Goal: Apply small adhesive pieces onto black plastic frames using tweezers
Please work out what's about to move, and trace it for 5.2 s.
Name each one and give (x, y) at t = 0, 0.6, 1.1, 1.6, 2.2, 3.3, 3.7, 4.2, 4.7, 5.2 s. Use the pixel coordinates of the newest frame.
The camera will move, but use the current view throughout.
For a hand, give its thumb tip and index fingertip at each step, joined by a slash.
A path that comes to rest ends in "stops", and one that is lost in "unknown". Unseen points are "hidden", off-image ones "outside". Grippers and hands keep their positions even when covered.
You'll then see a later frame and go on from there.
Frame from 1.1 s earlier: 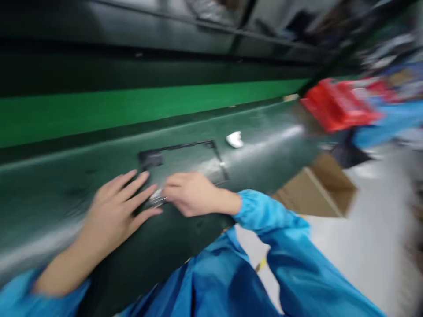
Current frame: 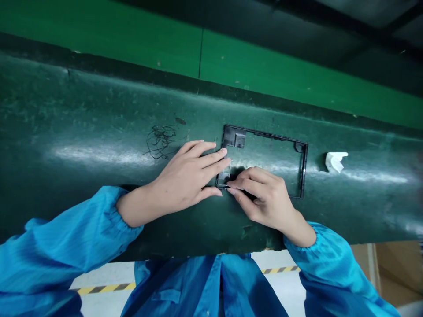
black rectangular plastic frame: (263, 162) (264, 162) (265, 164) (262, 162) (261, 161) (260, 159) (258, 156) stops
left hand: (222, 191)/(227, 161) (228, 199)/(236, 148) (224, 196)/(228, 160) (224, 194)/(225, 164) (217, 187)/(224, 167) (220, 190)/(224, 168) (219, 189)/(221, 173) (216, 175)/(222, 175) stops

